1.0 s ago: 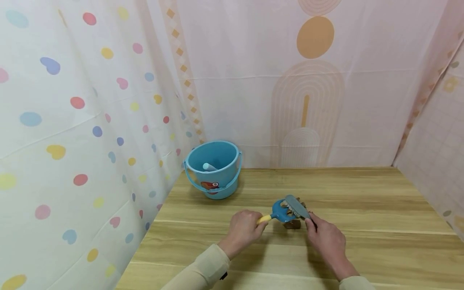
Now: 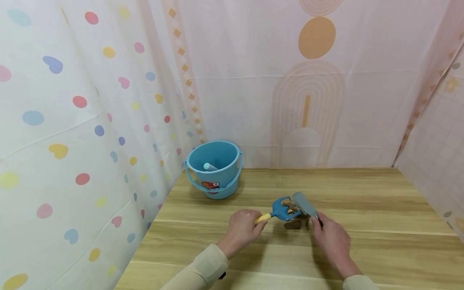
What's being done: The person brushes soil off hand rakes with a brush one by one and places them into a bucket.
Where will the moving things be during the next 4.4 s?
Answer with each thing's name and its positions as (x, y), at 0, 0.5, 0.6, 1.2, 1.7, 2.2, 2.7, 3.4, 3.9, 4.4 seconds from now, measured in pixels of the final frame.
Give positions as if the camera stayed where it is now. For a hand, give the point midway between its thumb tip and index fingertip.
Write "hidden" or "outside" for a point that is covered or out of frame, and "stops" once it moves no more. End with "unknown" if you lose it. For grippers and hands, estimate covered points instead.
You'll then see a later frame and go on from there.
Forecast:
gray-blue cleaning brush: (308, 208) (300, 209) (298, 212) (304, 210) (302, 210) (305, 212) (313, 216) (299, 207) (301, 205) (308, 202)
right hand: (301, 213) (296, 215) (295, 217) (298, 216) (297, 216) (300, 218) (307, 221) (295, 212) (297, 210) (300, 208)

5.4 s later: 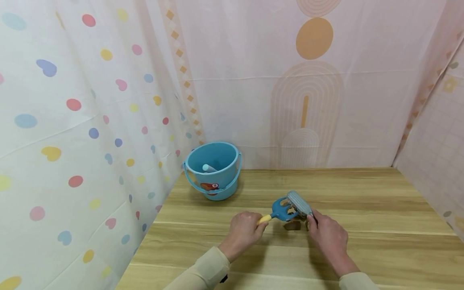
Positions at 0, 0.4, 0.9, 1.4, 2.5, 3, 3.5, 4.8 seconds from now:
blue hand rake with yellow handle: (278, 211) (277, 212) (278, 211) (280, 210) (278, 210) (277, 209) (276, 209) (268, 209)
gray-blue cleaning brush: (303, 206) (306, 206) (307, 206) (310, 207) (305, 205) (309, 200) (300, 207) (285, 210)
right hand: (299, 212) (301, 211) (302, 212) (306, 211) (301, 210) (301, 207) (295, 212) (281, 216)

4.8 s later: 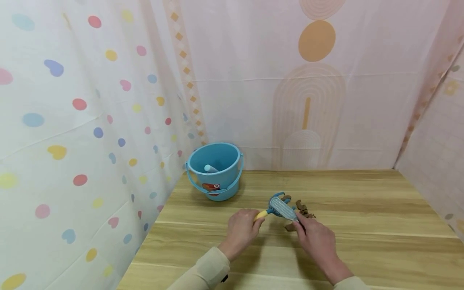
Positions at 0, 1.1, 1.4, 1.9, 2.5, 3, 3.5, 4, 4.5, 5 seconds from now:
gray-blue cleaning brush: (286, 211) (294, 207) (294, 207) (304, 204) (291, 206) (294, 206) (296, 205) (285, 211) (291, 209) (293, 208)
right hand: (283, 216) (291, 213) (290, 214) (298, 211) (287, 212) (290, 213) (290, 212) (283, 217) (288, 215) (290, 215)

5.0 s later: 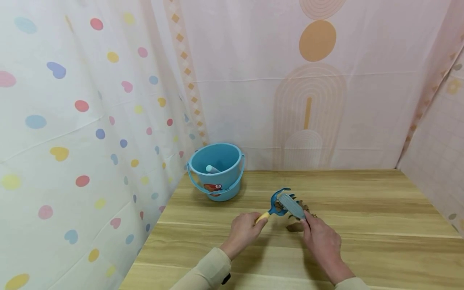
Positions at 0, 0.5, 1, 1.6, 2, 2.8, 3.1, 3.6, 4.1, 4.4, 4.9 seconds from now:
gray-blue cleaning brush: (294, 209) (298, 202) (291, 208) (294, 208) (304, 204) (292, 208) (295, 211) (297, 207) (300, 205) (308, 200) (311, 204)
right hand: (292, 215) (292, 211) (288, 215) (292, 214) (300, 211) (291, 213) (293, 217) (295, 215) (297, 211) (303, 207) (306, 209)

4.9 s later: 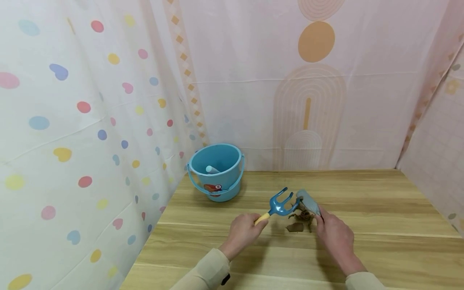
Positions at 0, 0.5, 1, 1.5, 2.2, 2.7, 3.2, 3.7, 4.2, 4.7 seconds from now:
blue hand rake with yellow handle: (275, 209) (274, 207) (270, 209) (276, 211) (272, 208) (271, 207) (272, 207) (267, 201) (266, 201) (270, 198)
gray-blue cleaning brush: (310, 205) (315, 196) (284, 213) (287, 205) (304, 190) (293, 210) (304, 205) (319, 198) stops
left hand: (255, 221) (254, 220) (252, 221) (255, 223) (251, 222) (251, 220) (251, 222) (246, 213) (246, 209) (245, 206)
right hand: (305, 210) (308, 205) (281, 219) (283, 210) (296, 200) (292, 217) (301, 211) (314, 204) stops

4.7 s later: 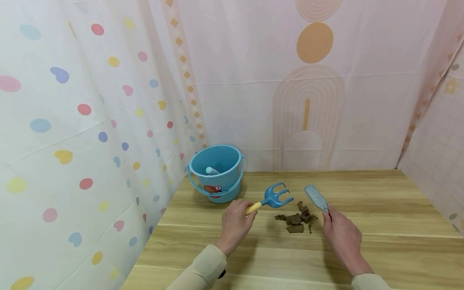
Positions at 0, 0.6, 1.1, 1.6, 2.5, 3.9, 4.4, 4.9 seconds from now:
blue hand rake with yellow handle: (269, 199) (263, 197) (243, 180) (214, 161) (200, 152) hidden hidden hidden
gray-blue cleaning brush: (319, 201) (318, 205) (319, 207) stops
left hand: (245, 207) (239, 204) (219, 189) (190, 168) (178, 154) (205, 159) stops
right hand: (314, 207) (313, 211) (315, 215) stops

